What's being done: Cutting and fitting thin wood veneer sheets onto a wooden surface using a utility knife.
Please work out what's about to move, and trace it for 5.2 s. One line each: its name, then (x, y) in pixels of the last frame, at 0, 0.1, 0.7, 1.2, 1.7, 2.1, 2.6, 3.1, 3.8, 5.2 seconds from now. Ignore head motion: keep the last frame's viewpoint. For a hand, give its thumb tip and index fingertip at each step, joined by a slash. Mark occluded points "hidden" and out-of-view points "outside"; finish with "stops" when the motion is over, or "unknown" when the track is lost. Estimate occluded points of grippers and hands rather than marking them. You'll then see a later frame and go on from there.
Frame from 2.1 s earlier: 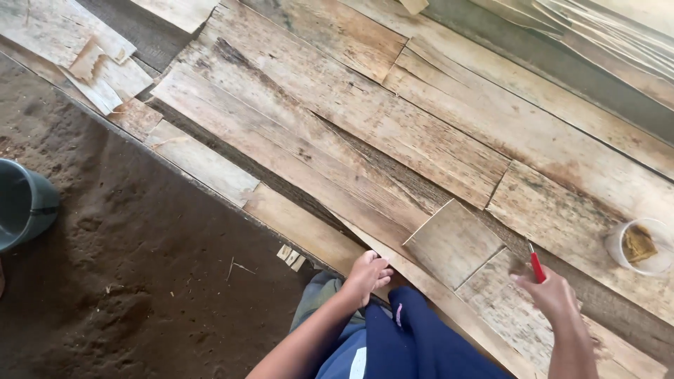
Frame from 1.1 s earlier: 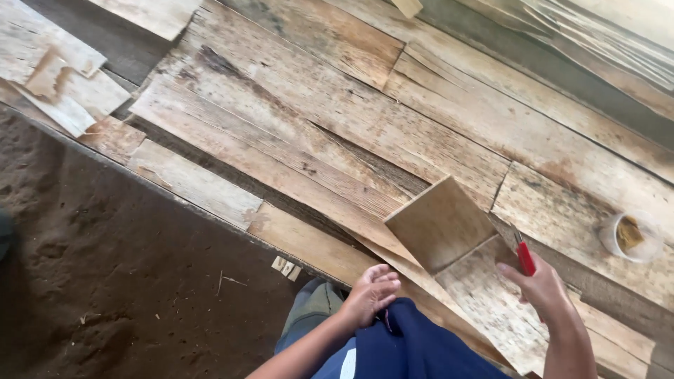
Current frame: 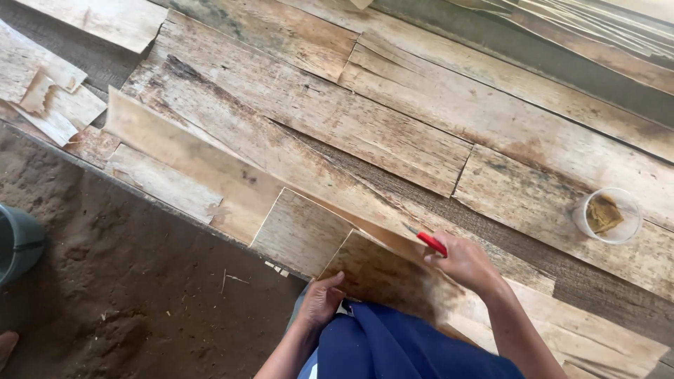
red utility knife: (429, 241) (428, 250) (432, 214) (428, 225) (471, 237) (460, 246) (255, 237) (258, 111) outside (138, 42)
overlapping short speckled veneer pieces: (358, 263) (357, 264) (358, 252) (360, 252) (378, 257) (302, 266) (170, 240) (120, 148) (95, 93) (140, 74)
long pinkish veneer strip: (353, 226) (358, 239) (274, 213) (266, 212) (258, 198) (170, 180) (3, 159) outside outside (47, 55)
long dark-stained veneer strip: (353, 195) (353, 195) (352, 194) (332, 186) (368, 163) (329, 152) (165, 146) (172, 47) (201, 26) outside
left hand: (344, 274)/(348, 265) (343, 274)/(346, 261) (347, 268)/(350, 267) (349, 265)/(343, 275) (360, 279)/(360, 267) (260, 291)/(267, 276) (102, 261)/(112, 248) (44, 153)/(33, 161) (27, 71)/(41, 67) (66, 61)/(92, 74)
right hand: (427, 257)/(429, 258) (426, 263)/(427, 264) (416, 234)/(434, 225) (424, 242)/(436, 240) (459, 251)/(471, 239) (439, 246)/(459, 238) (234, 248)/(266, 236) (246, 120)/(264, 115) (201, 10)/(215, 12) (125, 56)/(137, 58)

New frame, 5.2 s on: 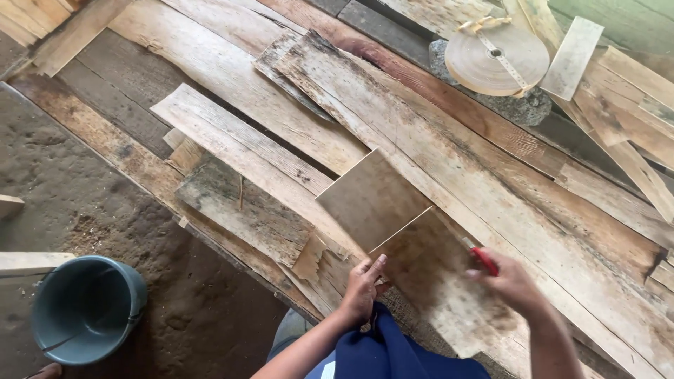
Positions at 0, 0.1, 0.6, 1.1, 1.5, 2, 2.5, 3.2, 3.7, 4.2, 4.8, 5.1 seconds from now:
red utility knife: (482, 259) (512, 245) (555, 185) (478, 260) (465, 247) (441, 254) (440, 258) (460, 253) (553, 296) (443, 280) (415, 275) (413, 275)
overlapping short speckled veneer pieces: (421, 253) (445, 235) (495, 184) (492, 192) (492, 192) (492, 192) (492, 192) (492, 192) hidden hidden hidden hidden
long pinkish veneer strip: (348, 234) (367, 240) (379, 262) (401, 243) (413, 238) (399, 238) (397, 239) (375, 263) stops
stack of greenish-stained veneer scraps: (247, 216) (247, 216) (247, 216) (247, 216) (247, 216) (261, 204) (256, 191) (239, 179) (435, 175) (463, 172) stops
left hand: (387, 258)/(384, 255) (385, 263)/(389, 253) (381, 281)/(383, 265) (381, 272)/(385, 267) (261, 239)/(232, 242) (266, 224)/(252, 232) (271, 211)/(268, 208) (271, 209)/(269, 200) (455, 190)/(451, 187) (395, 223)/(397, 218) (363, 243)/(365, 236) (396, 229)/(401, 225)
right hand: (467, 274)/(467, 269) (490, 260)/(487, 245) (545, 206)/(544, 193) (466, 274)/(460, 265) (453, 265)/(455, 246) (443, 263)/(448, 253) (437, 273)/(438, 264) (445, 260)/(444, 247) (536, 292)/(549, 294) (439, 291)/(449, 273) (413, 291)/(425, 268) (414, 290)/(424, 267)

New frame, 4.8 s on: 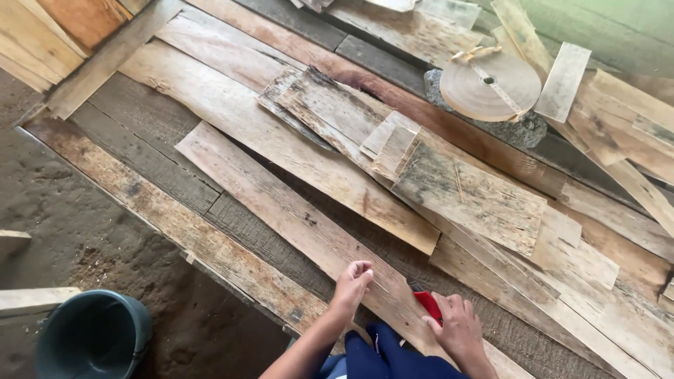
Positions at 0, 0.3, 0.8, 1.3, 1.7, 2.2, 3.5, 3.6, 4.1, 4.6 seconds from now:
long dark-stained veneer strip: (337, 114) (337, 114) (337, 114) (337, 114) (342, 103) (338, 90) (244, 44) (234, 17) outside outside
stack of greenish-stained veneer scraps: (469, 198) (469, 198) (469, 198) (469, 198) (473, 186) (487, 185) (456, 162) (440, 141) (367, 53) outside
left hand: (372, 273)/(374, 265) (405, 258)/(410, 253) (420, 218)/(406, 210) (413, 215)/(399, 210) (438, 203)/(417, 192) (454, 183)/(443, 189) (355, 176)/(364, 174) (315, 166)/(334, 161) (282, 108)/(296, 106) outside
right hand: (425, 319)/(436, 294) (426, 318)/(435, 294) (474, 274)/(503, 248) (450, 250)/(477, 215) (496, 242)/(487, 206) (498, 243)/(498, 212) (445, 205)/(449, 201) (422, 178)/(425, 174) (346, 62)/(354, 66) outside

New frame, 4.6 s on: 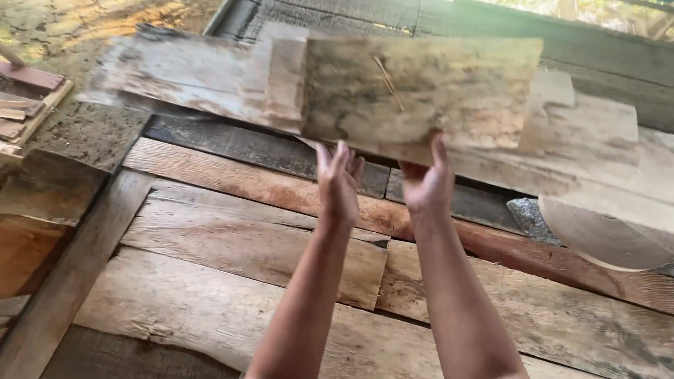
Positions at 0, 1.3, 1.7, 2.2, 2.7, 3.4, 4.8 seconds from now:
long dark-stained veneer strip: (190, 76) (195, 93) (195, 93) hidden hidden hidden hidden
stack of greenish-stained veneer scraps: (416, 93) (366, 101) (366, 101) (366, 101) (366, 101) (366, 101) hidden
left hand: (342, 145)/(317, 140) outside outside outside outside outside outside
right hand: (441, 141)/(430, 135) outside outside outside outside outside outside

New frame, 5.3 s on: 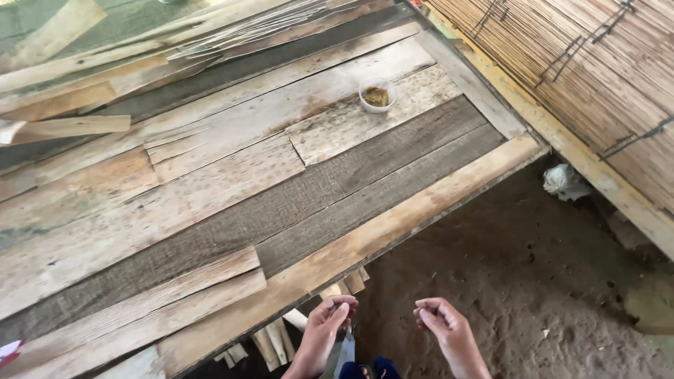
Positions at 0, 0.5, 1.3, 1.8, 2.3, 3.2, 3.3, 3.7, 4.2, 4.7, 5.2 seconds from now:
long cracked veneer strip: (137, 44) (137, 44) (137, 44) (137, 44) outside outside outside stops
narrow knotted tan veneer strip: hidden hidden hidden hidden hidden (272, 38) (271, 42) (271, 44) outside outside outside
bundle of tan veneer sheets: (247, 28) (247, 28) (247, 28) (247, 28) (247, 28) (247, 28) (247, 28) (247, 28) (247, 28) (267, 7) outside
left hand: (346, 306)/(355, 302) (368, 193)/(374, 189) (310, 49)/(314, 46) (254, 21)/(244, 34) (244, 20)/(243, 23) (236, 31)/(236, 41) (235, 35)/(233, 44) (237, 38)/(234, 44) outside (245, 31)/(241, 36) (245, 31)/(243, 39)
right hand: (424, 313)/(418, 306) (431, 192)/(424, 190) (347, 30)/(345, 28) (305, 9)/outside outside outside outside outside (279, 21)/outside (276, 18)/(266, 7) outside

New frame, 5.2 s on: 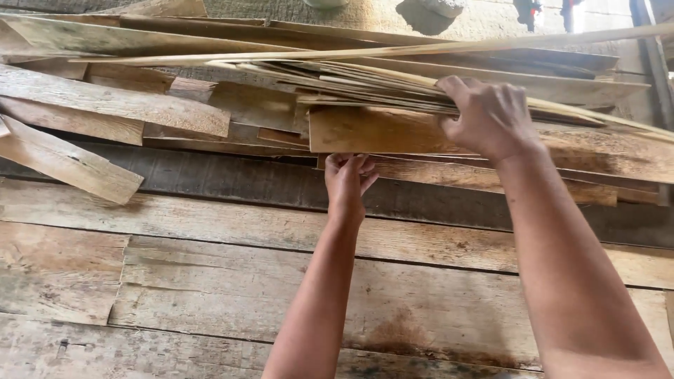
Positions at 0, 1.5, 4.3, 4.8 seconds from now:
narrow knotted tan veneer strip: (390, 51) (419, 107) hidden hidden
bundle of tan veneer sheets: (421, 93) (359, 289) hidden hidden
bunch of orange-brown veneer sheets: (421, 132) (488, 139) (471, 125) (463, 114)
left hand: (362, 154)/(354, 153) (321, 306)/(320, 297) unknown
right hand: (439, 121)/(441, 92) (546, 179)/(530, 159) (510, 151)/(495, 148) (502, 141)/(498, 149)

